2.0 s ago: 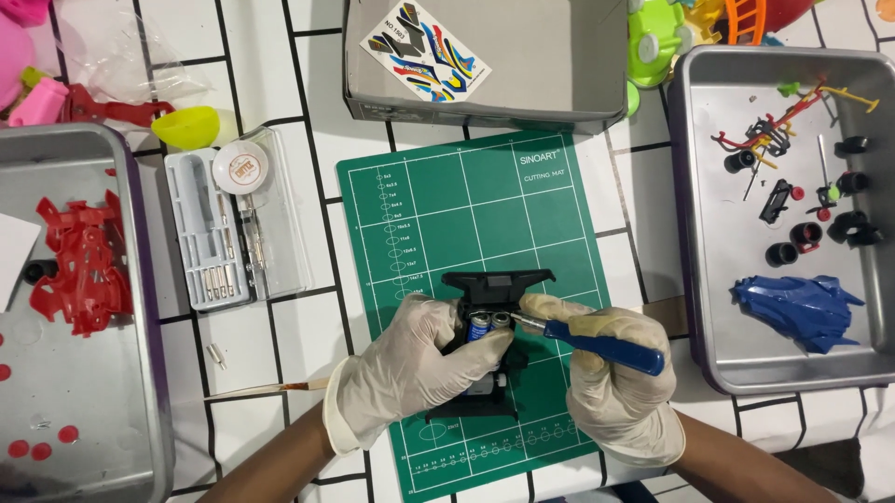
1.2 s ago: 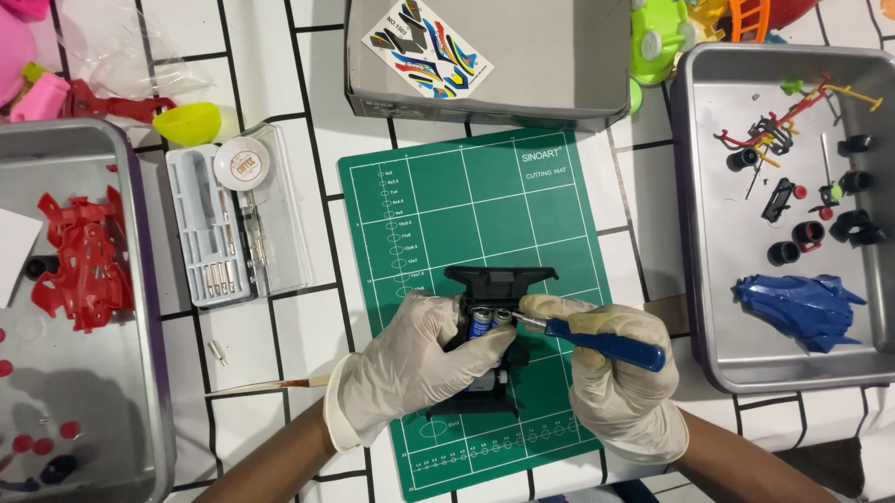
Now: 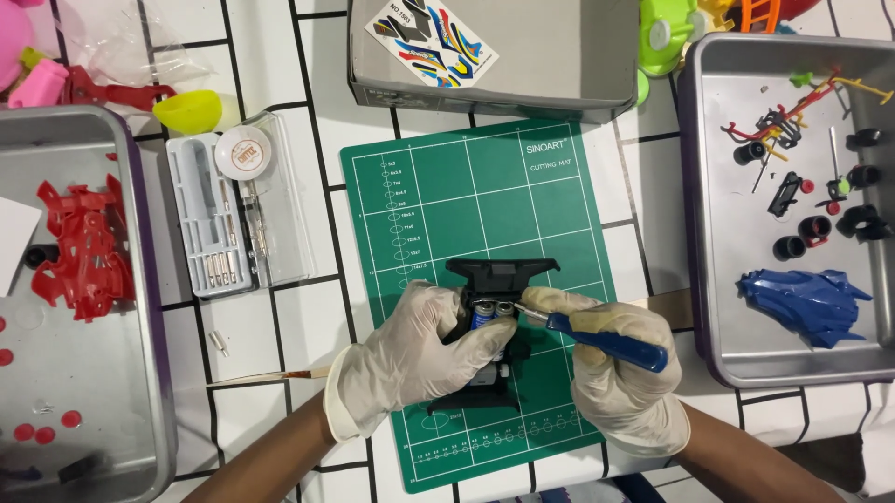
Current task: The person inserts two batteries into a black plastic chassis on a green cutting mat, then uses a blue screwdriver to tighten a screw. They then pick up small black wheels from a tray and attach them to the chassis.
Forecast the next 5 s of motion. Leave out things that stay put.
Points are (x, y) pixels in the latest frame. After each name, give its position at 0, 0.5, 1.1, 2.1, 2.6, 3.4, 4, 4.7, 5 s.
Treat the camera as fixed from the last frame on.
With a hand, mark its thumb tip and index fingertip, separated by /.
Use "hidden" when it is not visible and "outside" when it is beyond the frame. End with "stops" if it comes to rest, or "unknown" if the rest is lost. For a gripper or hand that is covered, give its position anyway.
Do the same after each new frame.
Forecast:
blue screwdriver: (592, 335) (591, 336) (587, 349) (586, 355) (594, 350) (583, 352) (584, 340) (578, 342) (570, 328)
left hand: (516, 325)/(478, 360) (516, 327)/(473, 360) (515, 324)/(447, 358) (512, 325)/(492, 353) (516, 329)/(470, 364) (518, 328)/(493, 353) (515, 325)/(464, 358) (484, 297)/(426, 351) (491, 303)/(423, 349)
right hand: (583, 340)/(575, 318) (582, 348)/(588, 325) (576, 360)/(570, 342) (582, 345)/(542, 310) (580, 359)/(575, 343) (570, 358)/(563, 343) (578, 352)/(577, 336) (519, 328)/(532, 310) (493, 335)/(513, 319)

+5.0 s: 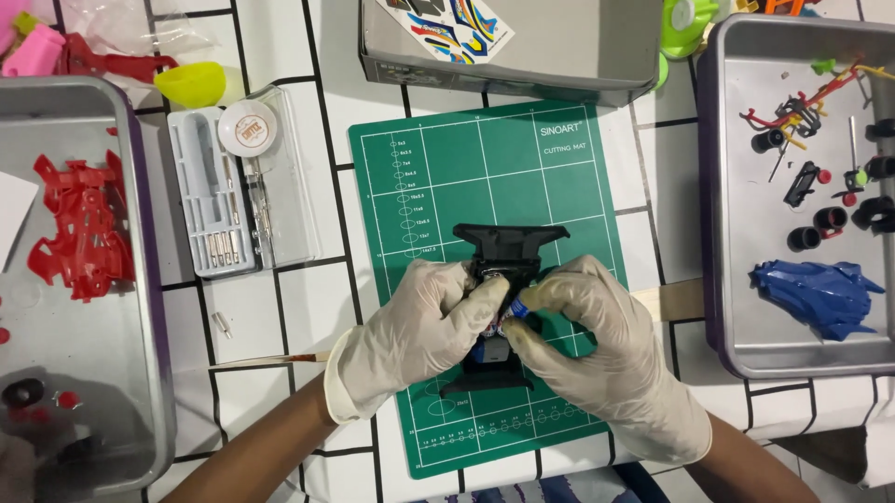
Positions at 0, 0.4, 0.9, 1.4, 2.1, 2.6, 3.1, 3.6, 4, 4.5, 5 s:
blue screwdriver: (587, 314) (578, 299) (578, 299) (578, 299) (578, 299) (578, 299) (578, 299) (581, 298) (584, 298) (587, 298) (604, 282)
blue and white AA battery: (517, 309) (672, 304) (564, 297) (532, 302) (623, 305) (620, 309) (554, 302) (511, 301) (510, 300) (513, 312) (513, 312)
left hand: (507, 286)/(437, 332) (500, 278)/(443, 329) (499, 275)/(441, 326) (499, 277)/(440, 324) (495, 277)/(440, 314) (503, 281)/(438, 321) (506, 283)/(446, 323) (507, 288)/(454, 325) (513, 307)/(434, 321) (516, 311)/(427, 318) (520, 317)/(442, 338)
right hand: (509, 320)/(532, 302) (669, 312)/(730, 263) (579, 330)/(578, 311) (534, 344)/(541, 325) (645, 322)/(632, 296) (622, 336)/(612, 299) (533, 334)/(559, 276) (508, 308)/(524, 273) (533, 324)/(527, 290) (570, 310)/(580, 269) (615, 286)/(644, 258)

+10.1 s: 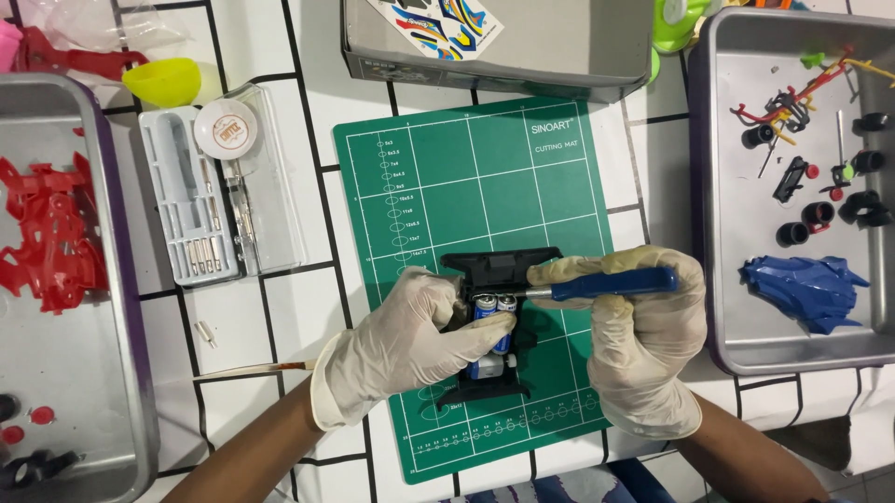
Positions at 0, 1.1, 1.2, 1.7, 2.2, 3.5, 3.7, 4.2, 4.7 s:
black plastic car chassis: (492, 324) (493, 323) (492, 324) (492, 324) (491, 325) (497, 346) (496, 351) (490, 350) (483, 348)
blue screwdriver: (594, 285) (595, 285) (592, 285) (591, 284) (589, 286) hidden hidden (585, 303) (585, 303)
blue and white AA battery: (505, 323) (505, 323) (505, 323) (505, 323) (505, 323) (507, 313) (512, 321) (526, 352) (523, 358)
blue and white AA battery: (484, 321) (484, 321) (484, 321) (484, 321) (484, 321) (484, 321) (484, 321) (484, 321) (508, 337)
left hand: (511, 325)/(428, 348) (512, 323)/(428, 347) (511, 323)/(427, 346) (512, 324)/(427, 347) (512, 324)/(428, 349) (488, 296)/(454, 361) (488, 299)/(454, 364) (484, 298)/(460, 363) (469, 296)/(464, 354)
right hand: (605, 291)/(628, 258) (609, 293)/(625, 259) (606, 292)/(625, 261) (605, 292)/(629, 256) (604, 293)/(616, 262) (502, 333)/(511, 303) (505, 338)/(515, 318) (532, 363)/(511, 347) (480, 360)/(476, 335)

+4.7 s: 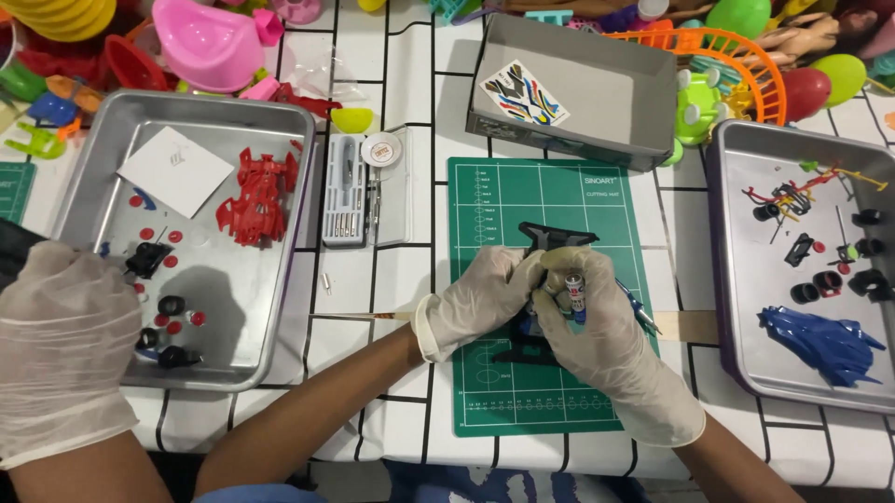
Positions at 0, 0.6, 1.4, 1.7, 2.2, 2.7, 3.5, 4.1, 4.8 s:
black plastic car chassis: (545, 293) (541, 278) (552, 275) (543, 290) (553, 280) (548, 274) (549, 285) (551, 293) (545, 298)
blue and white AA battery: (576, 296) (322, 319) (237, 317) (252, 299) (240, 295) stops
blue and white AA battery: (562, 299) hidden hidden (231, 313) (221, 311) stops
left hand: (541, 253)/(531, 297) (385, 292)/(375, 287) (57, 332)/(73, 311) (198, 278)/(198, 294) (548, 250)/(514, 280) (544, 248)/(520, 275) (543, 258)/(531, 294) (537, 261)/(524, 297) (538, 267)/(506, 289)
right hand: (546, 289)/(550, 255) (316, 297)/(289, 308) (239, 305)/(224, 303) (242, 293)/(233, 280) (686, 301)/(663, 276) (624, 301)/(624, 269) (562, 272)/(581, 219) (566, 270)/(581, 225) (819, 234)/(818, 218)

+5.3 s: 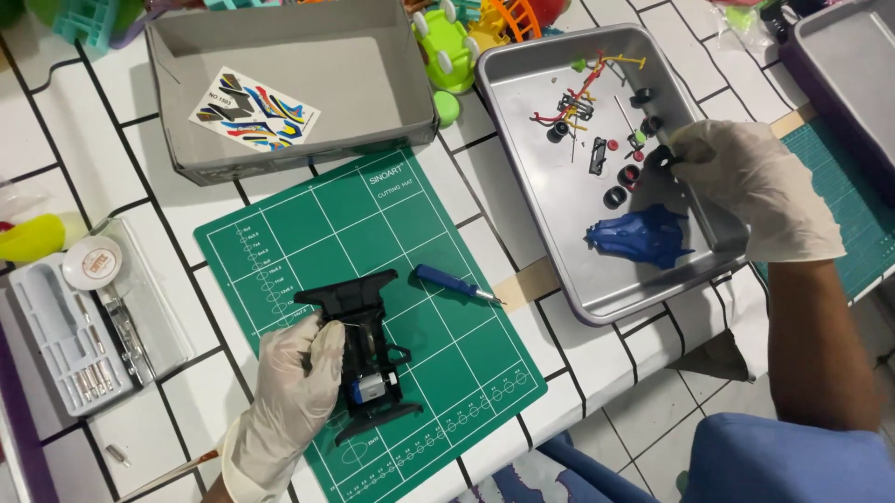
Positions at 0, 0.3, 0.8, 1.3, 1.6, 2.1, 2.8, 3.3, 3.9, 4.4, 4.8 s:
black plastic car chassis: (364, 355) (355, 361) (352, 340) (349, 332) stops
small black wheels: (663, 159) (671, 160) (668, 165) (663, 163) (643, 187) (418, 370) (393, 394) (398, 420) (401, 429) (399, 420) (391, 415)
left hand: (337, 327)/(311, 369) (332, 327)/(285, 378) (319, 311)/(316, 333) (357, 375)/(359, 356) (387, 451)/(381, 416) (425, 398)/(402, 368) (406, 411)/(361, 362) (403, 452)/(389, 421) (369, 490)/(383, 442) (391, 428)/(351, 398) (388, 426)/(312, 404)
right hand: (675, 175)/(667, 149) (669, 177)/(661, 150) (664, 175)/(659, 159) (703, 162)/(688, 144) (643, 204)/(622, 187) (419, 360)/(426, 349) (420, 411)/(405, 369) (395, 413)/(379, 378) (400, 435)/(374, 384) (416, 416)/(387, 376) (408, 415)/(383, 384)

